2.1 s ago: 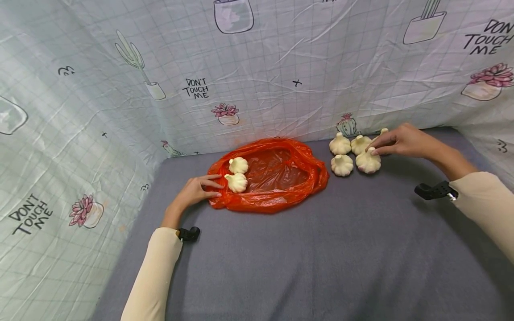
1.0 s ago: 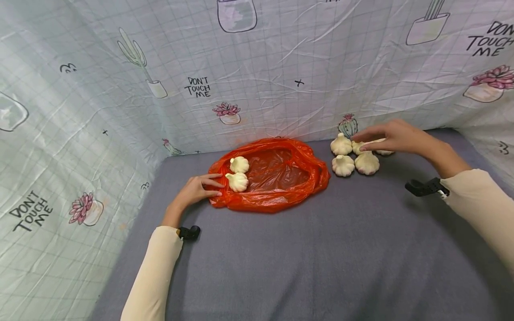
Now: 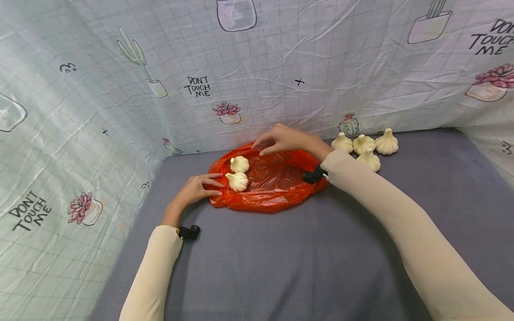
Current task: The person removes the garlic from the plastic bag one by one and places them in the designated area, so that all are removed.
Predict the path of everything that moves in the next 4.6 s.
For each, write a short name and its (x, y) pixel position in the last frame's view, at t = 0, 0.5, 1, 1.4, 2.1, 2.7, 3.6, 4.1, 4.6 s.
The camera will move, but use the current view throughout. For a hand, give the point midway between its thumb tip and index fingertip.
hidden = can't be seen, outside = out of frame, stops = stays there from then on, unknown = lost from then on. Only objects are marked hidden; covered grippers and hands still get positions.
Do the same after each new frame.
white garlic bulb: (240, 165) (240, 165) (240, 165) (241, 166) (258, 165) (272, 169) (289, 166) (301, 166) (313, 165)
right hand: (255, 153) (234, 158) (231, 161) (233, 164) (250, 161) (264, 166) (282, 162) (296, 161) (309, 159)

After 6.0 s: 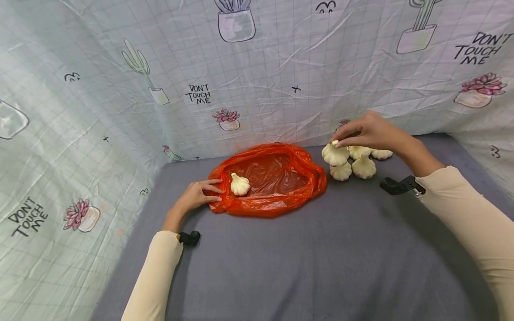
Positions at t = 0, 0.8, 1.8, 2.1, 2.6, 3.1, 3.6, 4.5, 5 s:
white garlic bulb: (335, 153) (354, 152) (371, 150) (376, 151) (381, 154) (387, 155) (390, 157) (387, 165) (387, 166)
right hand: (335, 146) (355, 144) (374, 141) (378, 142) (386, 142) (392, 144) (395, 147) (392, 155) (389, 155)

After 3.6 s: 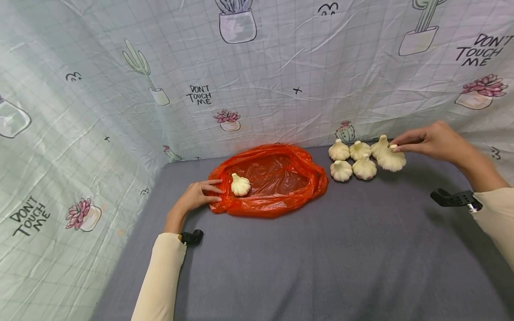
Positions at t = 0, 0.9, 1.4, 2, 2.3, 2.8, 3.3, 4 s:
white garlic bulb: (391, 159) (388, 166) stops
right hand: (396, 148) (393, 156) (390, 156) (382, 152) (356, 157) (297, 165) (252, 170) (232, 174)

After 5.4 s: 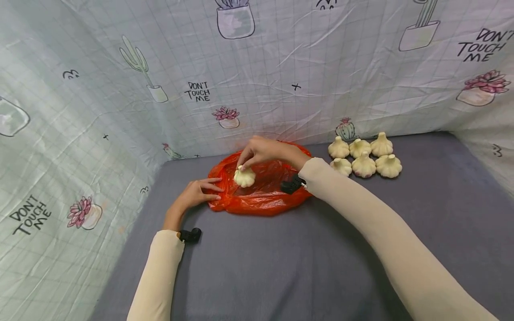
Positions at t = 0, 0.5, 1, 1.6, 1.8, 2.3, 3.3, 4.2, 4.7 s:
white garlic bulb: (244, 177) (255, 178) (264, 177) (271, 176) (272, 177) (273, 176) (287, 178) (312, 181) (323, 180)
right hand: (238, 171) (250, 172) (260, 172) (267, 171) (269, 170) (271, 170) (286, 171) (312, 174) (324, 174)

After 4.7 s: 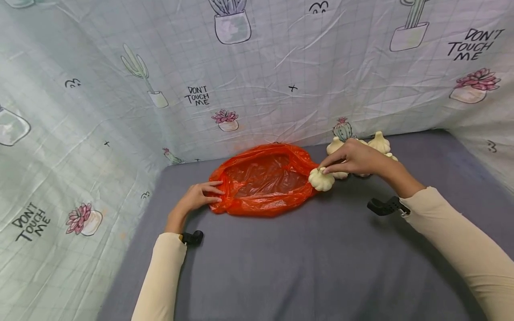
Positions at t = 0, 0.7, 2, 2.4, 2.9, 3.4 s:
white garlic bulb: (321, 179) (335, 180) (362, 178) (374, 178) (387, 179) (393, 181)
right hand: (321, 173) (336, 173) (364, 170) (378, 170) (391, 172) (398, 172)

